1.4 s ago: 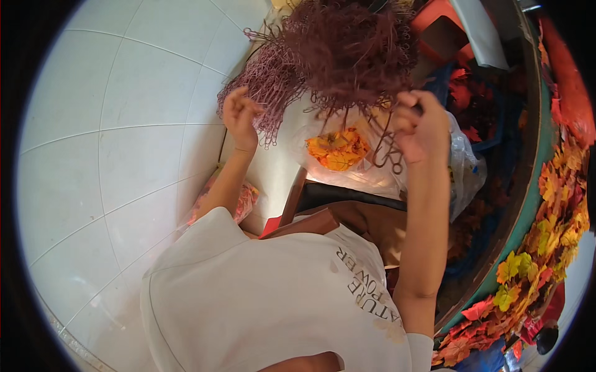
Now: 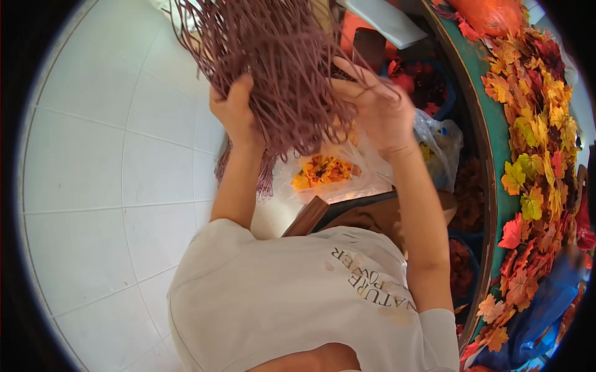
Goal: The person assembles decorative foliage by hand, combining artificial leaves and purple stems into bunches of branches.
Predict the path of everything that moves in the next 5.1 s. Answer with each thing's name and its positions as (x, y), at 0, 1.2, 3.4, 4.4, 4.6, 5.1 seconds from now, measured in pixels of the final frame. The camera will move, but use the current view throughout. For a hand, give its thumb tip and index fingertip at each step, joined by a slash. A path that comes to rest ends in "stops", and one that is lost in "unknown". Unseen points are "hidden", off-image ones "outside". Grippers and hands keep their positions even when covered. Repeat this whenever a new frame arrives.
bundle of purple stems: (268, 70) (565, 218) (388, 336) (336, 332) (356, 319) (345, 322)
single purple branching stem: hidden hidden hidden hidden (407, 329) (398, 217)
left hand: (245, 75)/(240, 63) (254, 135)/(259, 128) (389, 327)/(389, 324) (407, 329)/(403, 325) (437, 304)/(436, 304) unknown
right hand: (379, 79)/(355, 55) (544, 276)/(554, 254) (379, 339)/(380, 340) (351, 334)/(346, 348) (363, 323)/(357, 332) (345, 320)/(348, 332)

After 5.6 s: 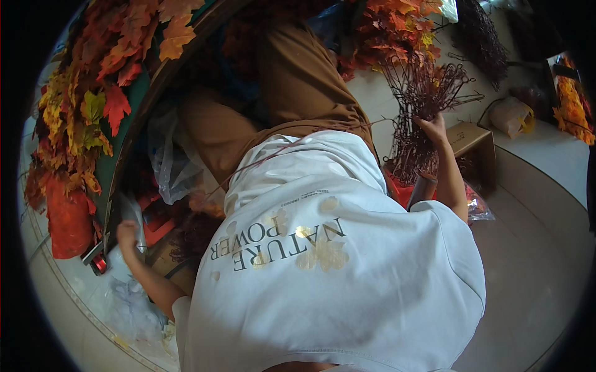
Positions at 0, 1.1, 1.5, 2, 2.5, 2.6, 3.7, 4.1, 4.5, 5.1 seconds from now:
bundle of purple stems: (417, 116) (424, 109) (464, 123) (467, 92) (468, 82) (467, 109) hidden hidden hidden hidden
single purple branching stem: (256, 163) hidden hidden (326, 119) (290, 98) (378, 102) (265, 83) (359, 20) (329, 58) (282, 128)
left hand: (131, 232)/(132, 235) (362, 128)/(357, 142) (243, 172)/(241, 187) (208, 168)/(210, 156) (411, 110)/(407, 122) (353, 107)/(348, 125) (243, 122)/(251, 130) (216, 100)/(198, 90) (249, 82)/(235, 82) (262, 122)/(267, 113)
right hand: (411, 112)/(419, 102) (436, 102)/(442, 102) (468, 115)/(478, 121) (466, 97)/(470, 93) (457, 95)/(464, 93) (466, 110)/(473, 110) (305, 32)/(283, 31) (367, 28)/(357, 32) (423, 80)/(427, 79) (212, 86)/(227, 74)

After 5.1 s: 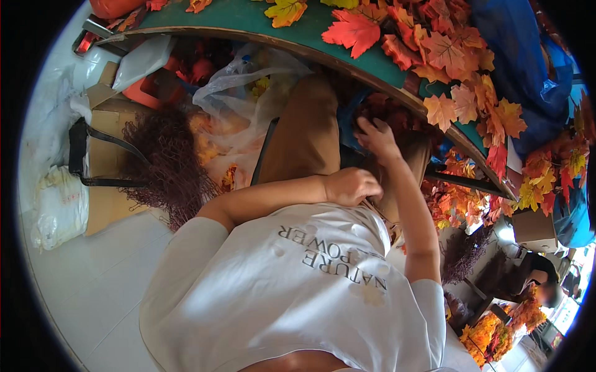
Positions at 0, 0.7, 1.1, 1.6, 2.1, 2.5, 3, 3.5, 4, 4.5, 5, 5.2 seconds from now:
single purple branching stem: (374, 206) (358, 193) (380, 219) (360, 188) (400, 171) (382, 161) (353, 158) (366, 158) (330, 126) (335, 134) (369, 148) (369, 151)
orange and salmon maple leaf pair: hidden hidden hidden hidden hidden hidden hidden hidden (445, 48) (454, 46) (419, 101) (392, 96)
left hand: (368, 186)/(380, 190) (353, 138)/(355, 150) (354, 160)/(360, 168) (347, 129)/(357, 136) (370, 164)/(369, 165) (361, 128)/(363, 126) (357, 106)/(360, 102) (361, 131)/(370, 121) (329, 109)/(330, 101) (337, 113)/(340, 104) (375, 117)/(378, 104) (379, 121)/(381, 111)
right hand: (368, 119)/(371, 120) (388, 204)/(383, 195) (367, 135)/(368, 126) (396, 193)/(391, 183) (390, 148)/(396, 132) (375, 135)/(369, 126) (363, 145)/(370, 126) (371, 146)/(376, 121) (409, 101)/(407, 91) (480, 50)/(473, 35) (413, 105)/(412, 99) (397, 115)/(396, 107)

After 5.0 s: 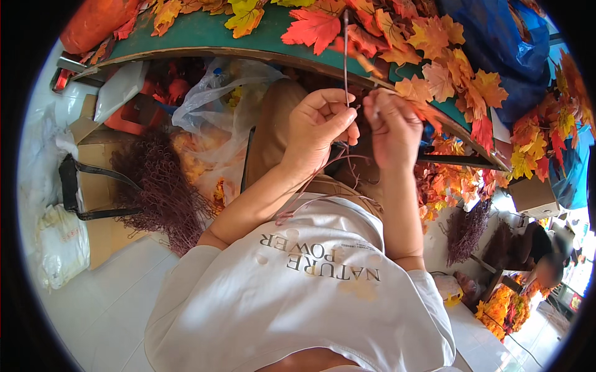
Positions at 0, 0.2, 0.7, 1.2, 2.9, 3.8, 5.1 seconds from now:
single purple branching stem: (347, 144) (348, 147) (346, 146) (341, 148) (303, 130) (352, 133) (349, 140)
orange and salmon maple leaf pair: (391, 88) (363, 88) (367, 91) (375, 102) (266, 60) (313, 66) (321, 65)
yellow-green maple leaf pair: hidden hidden hidden hidden outside (374, 75) (378, 83)
left hand: (349, 112)/(350, 98) (353, 115)/(354, 105) (352, 115)/(353, 106) (349, 120)/(350, 110) (292, 105)/(298, 87) (349, 104)/(350, 92) (351, 105)/(351, 93)
right hand: (387, 94)/(385, 88) (371, 107)/(370, 98) (368, 113)/(369, 104) (359, 120)/(361, 117) outside (372, 98)/(361, 93) (368, 102)/(362, 102)

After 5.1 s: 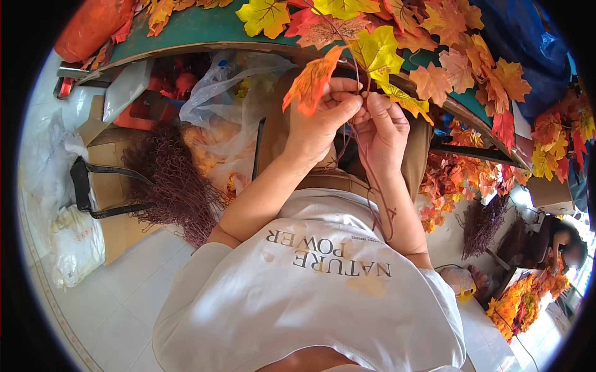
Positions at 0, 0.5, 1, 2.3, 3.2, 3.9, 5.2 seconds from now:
single purple branching stem: (358, 138) (352, 139) (339, 149) (301, 130) (296, 132) (306, 146) (324, 111)
orange and salmon maple leaf pair: (322, 56) (320, 62) (281, 80) (250, 66) (259, 58) (250, 61) (225, 79)
yellow-green maple leaf pair: (389, 74) (385, 86) (349, 92) (252, 84) (240, 85) (246, 83) (282, 24)
orange maple leaf pair: hidden hidden hidden outside outside outside (359, 72)
left hand: (358, 100)/(359, 85) (353, 107)/(355, 95) (326, 114)/(323, 103) (277, 106)/(276, 95) (270, 104)/(271, 98) (273, 108)/(280, 96) (300, 101)/(295, 83)
right hand: (378, 96)/(371, 95) (367, 107)/(369, 107) (326, 122)/(334, 104) outside outside outside (357, 91)/(364, 85)

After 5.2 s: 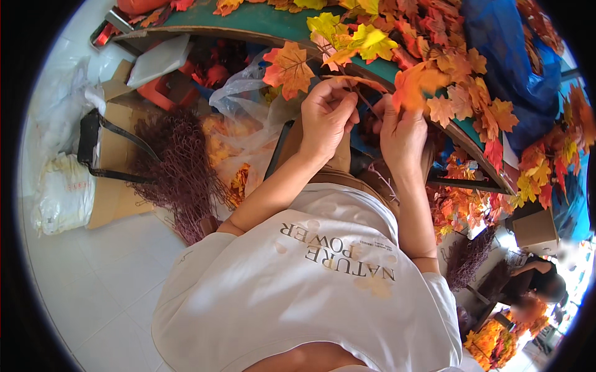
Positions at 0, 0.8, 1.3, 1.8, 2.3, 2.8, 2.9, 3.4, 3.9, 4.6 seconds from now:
single purple branching stem: (368, 107) (378, 152) (381, 156) (381, 154) (381, 153) (382, 152) (382, 152) (381, 153) (363, 164) (326, 118)
orange and salmon maple leaf pair: (300, 63) (358, 66) (367, 81) (373, 79) (374, 78) (372, 77) (372, 77) (374, 78) (381, 64) (335, 41)
yellow-green maple leaf pair: (354, 39) (384, 69) (401, 88) (402, 92) (404, 96) (404, 97) (404, 98) (408, 102) (378, 106) (275, 55)
orange maple leaf pair: (396, 86) (431, 115) (416, 131) (417, 132) (417, 139) (416, 143) (416, 143) (415, 145) (404, 140) (336, 78)
left hand: (354, 94)/(352, 82) (385, 126)/(389, 112) (391, 138)/(394, 122) (391, 141)/(394, 124) (390, 142)/(393, 125) (391, 144)/(393, 126) (390, 144)/(392, 126) (388, 145)/(388, 133) (368, 132)/(372, 122) (321, 121)/(329, 121)
right hand: (393, 98)/(397, 96) (423, 130)/(418, 123) (404, 135)/(398, 127) (403, 136)/(399, 128) (403, 139)/(400, 129) (401, 139)/(402, 130) (401, 140)/(403, 130) (399, 141)/(401, 132) (383, 141)/(389, 136) (334, 99)/(331, 87)

